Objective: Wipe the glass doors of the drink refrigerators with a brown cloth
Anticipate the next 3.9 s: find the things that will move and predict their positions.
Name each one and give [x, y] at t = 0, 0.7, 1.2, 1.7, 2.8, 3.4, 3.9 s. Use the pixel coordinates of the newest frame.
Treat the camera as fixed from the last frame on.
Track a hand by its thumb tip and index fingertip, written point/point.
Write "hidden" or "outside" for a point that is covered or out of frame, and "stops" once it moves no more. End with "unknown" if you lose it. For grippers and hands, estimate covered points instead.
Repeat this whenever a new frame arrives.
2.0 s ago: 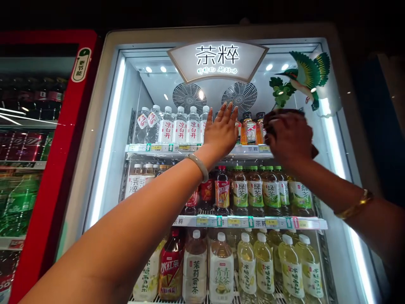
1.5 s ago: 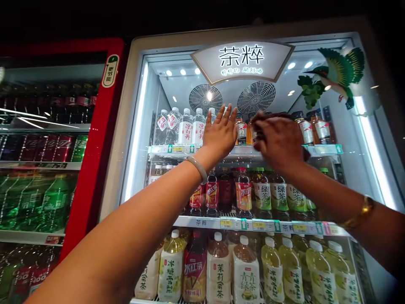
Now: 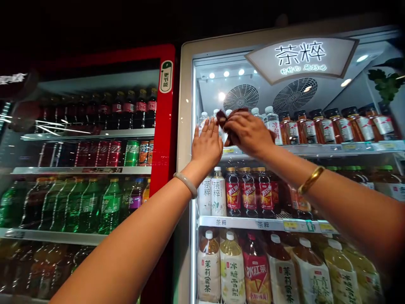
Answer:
brown cloth: [238, 123] [207, 121] [196, 122] [190, 167] [195, 295] outside outside
white-framed glass refrigerator door: [297, 253] [297, 253] [297, 253] [297, 253] [297, 253] [297, 253] [300, 242]
left hand: [220, 138]/[220, 121] [190, 138]/[187, 122] [187, 148]/[185, 140] [176, 181]/[176, 159] [179, 299]/[181, 257] outside outside
right hand: [234, 134]/[227, 128] [199, 128]/[193, 121] [185, 133]/[181, 128] [178, 174]/[174, 164] [181, 301]/[175, 284] outside outside

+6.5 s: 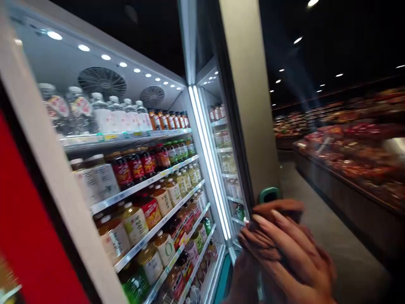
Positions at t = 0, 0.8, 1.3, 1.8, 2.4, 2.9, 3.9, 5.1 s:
brown cloth: [275, 226] [314, 208] [333, 187] [276, 135] [265, 80] [260, 58] [232, 75] [223, 96]
white-framed glass refrigerator door: hidden [253, 161] [250, 169] [236, 155] stops
right hand: [262, 252]/[246, 239] [311, 211]/[294, 200] [318, 198]/[295, 186] [277, 152]/[259, 137] [255, 85]/[250, 69] [245, 66]/[241, 51] [223, 82]/[223, 74] [215, 102]/[215, 94]

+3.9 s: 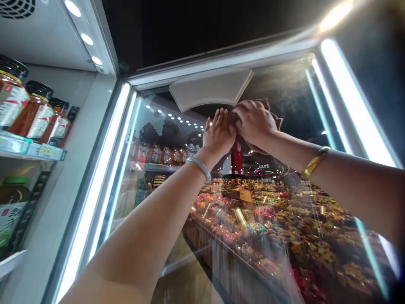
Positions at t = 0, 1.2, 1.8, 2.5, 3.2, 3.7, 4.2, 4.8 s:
brown cloth: [258, 123] [230, 137] [191, 159] [173, 152] [163, 203] [174, 215] [188, 231] [205, 245]
left hand: [230, 127]/[227, 113] [189, 156]/[194, 139] [174, 169]/[177, 151] [149, 175]/[152, 157] [135, 204]/[139, 184] [141, 233]/[139, 209] [161, 250]/[156, 225] [185, 262]/[181, 232]
right hand: [241, 122]/[235, 114] [208, 137]/[207, 127] [177, 154]/[173, 143] [154, 152]/[152, 144] [141, 204]/[128, 194] [154, 227]/[140, 213] [169, 244]/[160, 226] [192, 271]/[181, 254]

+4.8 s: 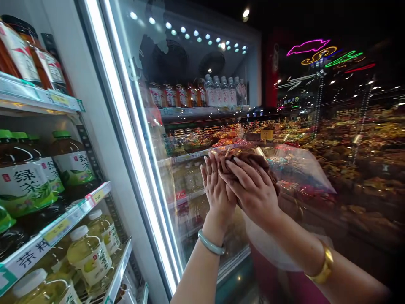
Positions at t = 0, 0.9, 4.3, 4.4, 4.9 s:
brown cloth: [247, 165] [314, 173] hidden [248, 228] [238, 232]
left hand: [228, 179]/[220, 159] [284, 208]/[278, 180] [237, 236]/[233, 215] [232, 239]/[229, 219] [213, 241]/[212, 224]
right hand: [236, 184]/[225, 173] [299, 194]/[291, 183] unknown

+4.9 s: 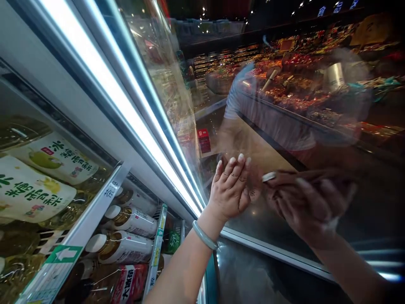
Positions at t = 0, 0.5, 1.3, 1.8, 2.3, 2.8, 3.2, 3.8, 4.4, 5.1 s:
brown cloth: [307, 182] [267, 170] [235, 192] [220, 196] [250, 202] [277, 214] [279, 215] [304, 226] [340, 215] [337, 229]
left hand: [245, 185]/[249, 160] [227, 182]/[222, 164] [215, 194]/[207, 179] [209, 202]/[204, 187] [228, 196]/[220, 184] [243, 193]/[241, 191] [250, 198]/[251, 197] [253, 199]/[253, 197] [270, 202]/[274, 200] [306, 216]/[316, 214]
right hand: [266, 189]/[267, 184] [238, 185]/[234, 178] [226, 203]/[218, 198] [220, 210]/[207, 205] [242, 214]/[232, 207] [261, 209]/[257, 210] [265, 214]/[261, 215] [283, 217]/[276, 219] [310, 209]/[313, 210] [326, 225]/[319, 224]

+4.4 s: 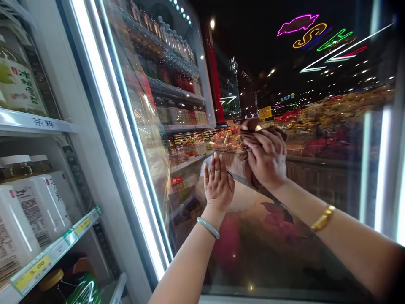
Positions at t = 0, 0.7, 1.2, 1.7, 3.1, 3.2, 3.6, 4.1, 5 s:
brown cloth: [261, 142] [283, 174] [310, 173] [336, 179] [356, 231] [351, 230] [331, 226] [304, 229] [255, 223]
left hand: [227, 176]/[221, 157] [260, 178]/[256, 159] [281, 177]/[280, 157] [304, 180]/[301, 158] [319, 222]/[313, 199] [317, 222]/[313, 199] [296, 226]/[294, 203] [274, 234]/[272, 212] [240, 233]/[236, 213]
right hand: [250, 156]/[244, 145] [278, 179]/[268, 174] [297, 172]/[287, 167] [322, 170]/[315, 163] [347, 224]/[347, 208] unknown

